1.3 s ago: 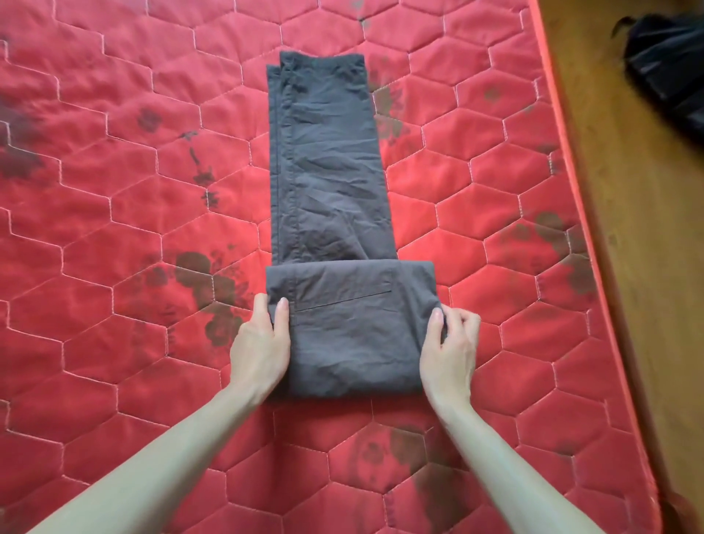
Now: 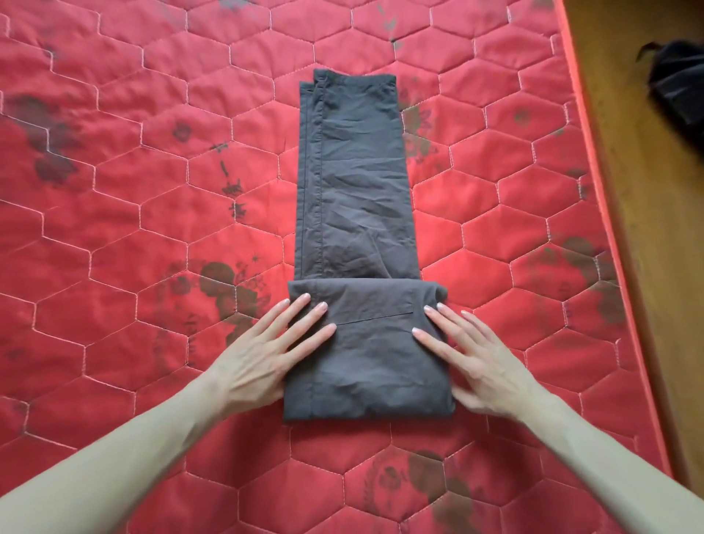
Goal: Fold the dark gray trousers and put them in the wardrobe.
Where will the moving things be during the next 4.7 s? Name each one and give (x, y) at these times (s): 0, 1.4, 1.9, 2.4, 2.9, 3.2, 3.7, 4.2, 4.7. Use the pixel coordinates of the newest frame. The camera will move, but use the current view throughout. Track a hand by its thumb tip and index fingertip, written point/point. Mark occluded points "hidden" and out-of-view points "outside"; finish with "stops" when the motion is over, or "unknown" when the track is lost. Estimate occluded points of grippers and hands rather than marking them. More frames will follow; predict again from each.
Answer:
dark gray trousers: (361, 264) (370, 295) (363, 287) (365, 285) (371, 333) (368, 309) (361, 302) (360, 308) hidden
left hand: (289, 361)/(329, 322) (299, 290)/(325, 292) (284, 314)/(286, 277) (284, 354)/(330, 319) (282, 353)/(293, 361) (288, 280)/(304, 297) (336, 299)/(305, 295) (322, 320)/(310, 290) unknown
right hand: (448, 375)/(419, 327) (439, 316)/(442, 309) (437, 315)/(461, 286) (465, 337)/(416, 312) (457, 351)/(445, 353) (449, 287)/(430, 296) (408, 284)/(420, 288) (396, 314)/(417, 279) unknown

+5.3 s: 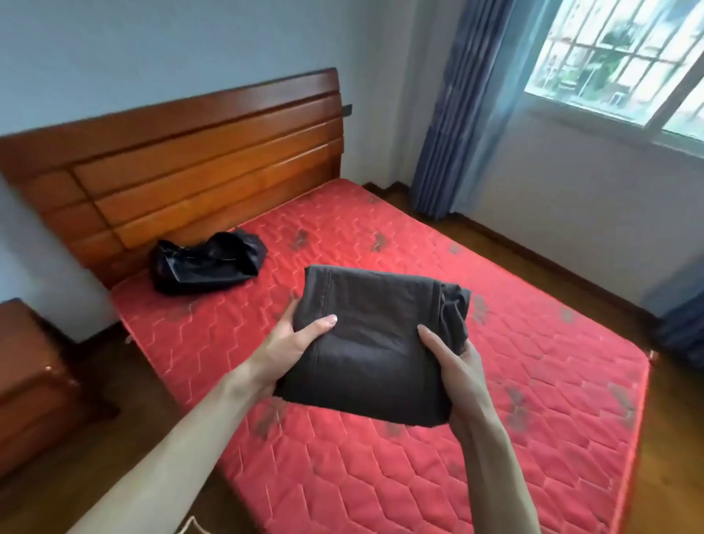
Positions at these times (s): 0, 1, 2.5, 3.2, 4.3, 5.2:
dark gray trousers: (374, 344) outside outside outside outside hidden
left hand: (336, 316)/(329, 300) outside outside unknown
right hand: (418, 330)/(420, 318) outside outside outside outside outside

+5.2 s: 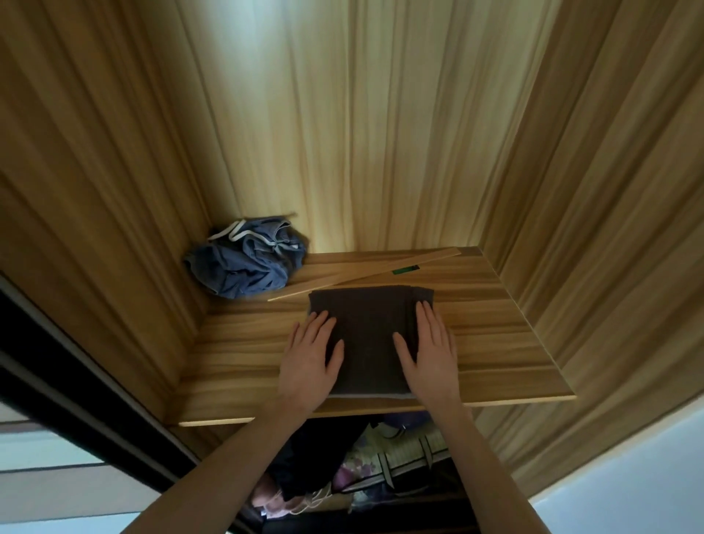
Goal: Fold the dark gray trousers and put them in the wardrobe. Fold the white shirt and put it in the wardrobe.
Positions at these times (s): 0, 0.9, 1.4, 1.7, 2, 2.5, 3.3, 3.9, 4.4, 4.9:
dark gray trousers: (370, 339) (292, 467) hidden hidden hidden hidden hidden hidden hidden hidden
left hand: (339, 340)/(331, 317) outside unknown
right hand: (400, 333)/(423, 304) outside/(19, 475) unknown

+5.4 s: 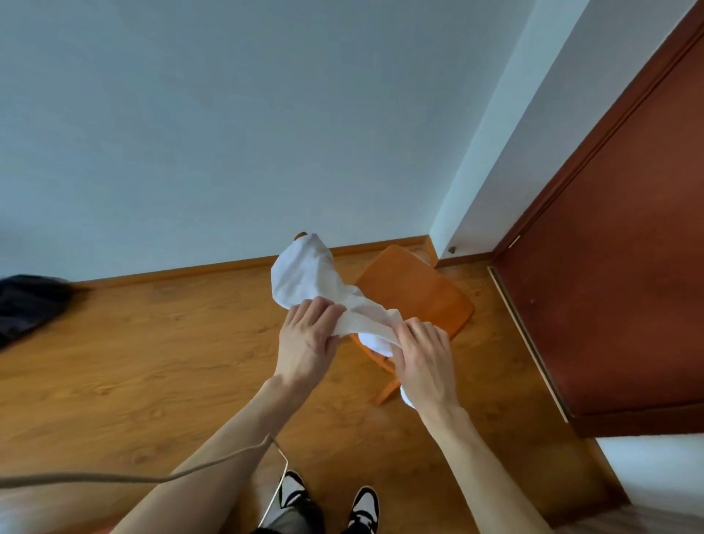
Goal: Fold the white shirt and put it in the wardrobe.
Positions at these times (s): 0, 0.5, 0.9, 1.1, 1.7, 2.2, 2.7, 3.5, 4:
white button-up shirt: (336, 295) (400, 293) (379, 254) (324, 244) outside hidden hidden hidden hidden
left hand: (338, 323)/(341, 313) (326, 248)/(334, 208) (162, 145)/(207, 156) outside unknown
right hand: (394, 345)/(397, 326) (483, 246)/(467, 230) (429, 142)/(413, 123) (401, 56)/(299, 8) unknown

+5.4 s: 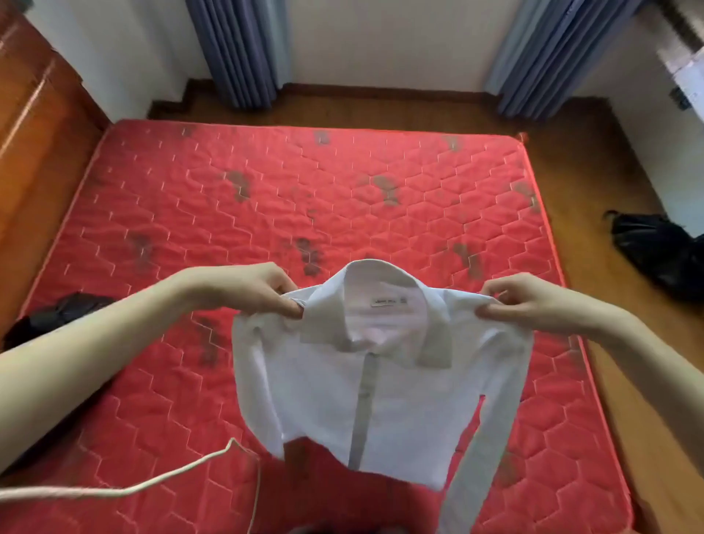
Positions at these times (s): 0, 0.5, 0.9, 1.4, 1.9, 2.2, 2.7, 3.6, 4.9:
white button-up shirt: (380, 380) (357, 336) (357, 325) (357, 324) (355, 332) (360, 333) (370, 327) (379, 322) (394, 312)
left hand: (304, 314)/(290, 327) (323, 282)/(319, 290) (327, 260)/(319, 264) (348, 291)/(349, 280) (380, 336)/(383, 314) (395, 321)/(389, 310) (431, 323)/(429, 301) (452, 318)/(445, 294) (468, 318)/(476, 312)
right hand: (474, 309)/(488, 320) (419, 279)/(421, 288) (402, 264)/(410, 268) (423, 285)/(433, 284) (445, 335)/(446, 349) (481, 327)/(480, 330) (491, 339)/(489, 344) (466, 340)/(481, 354) (542, 317)/(544, 320)

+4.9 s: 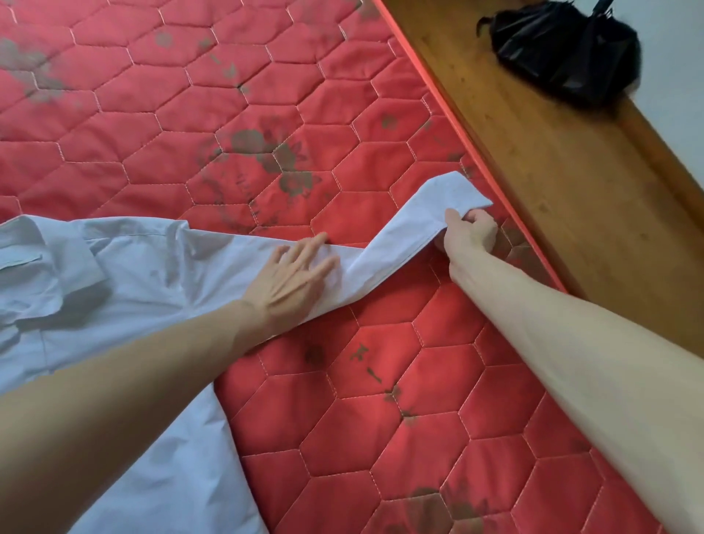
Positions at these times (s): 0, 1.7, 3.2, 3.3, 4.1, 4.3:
white button-up shirt: (110, 369) (87, 457) (63, 484) (57, 483) outside outside
left hand: (316, 282)/(328, 260) (209, 335)/(201, 305) outside outside outside outside
right hand: (449, 212)/(454, 219) (468, 277)/(479, 283) (138, 370)/(166, 313) (136, 373)/(167, 314) outside outside

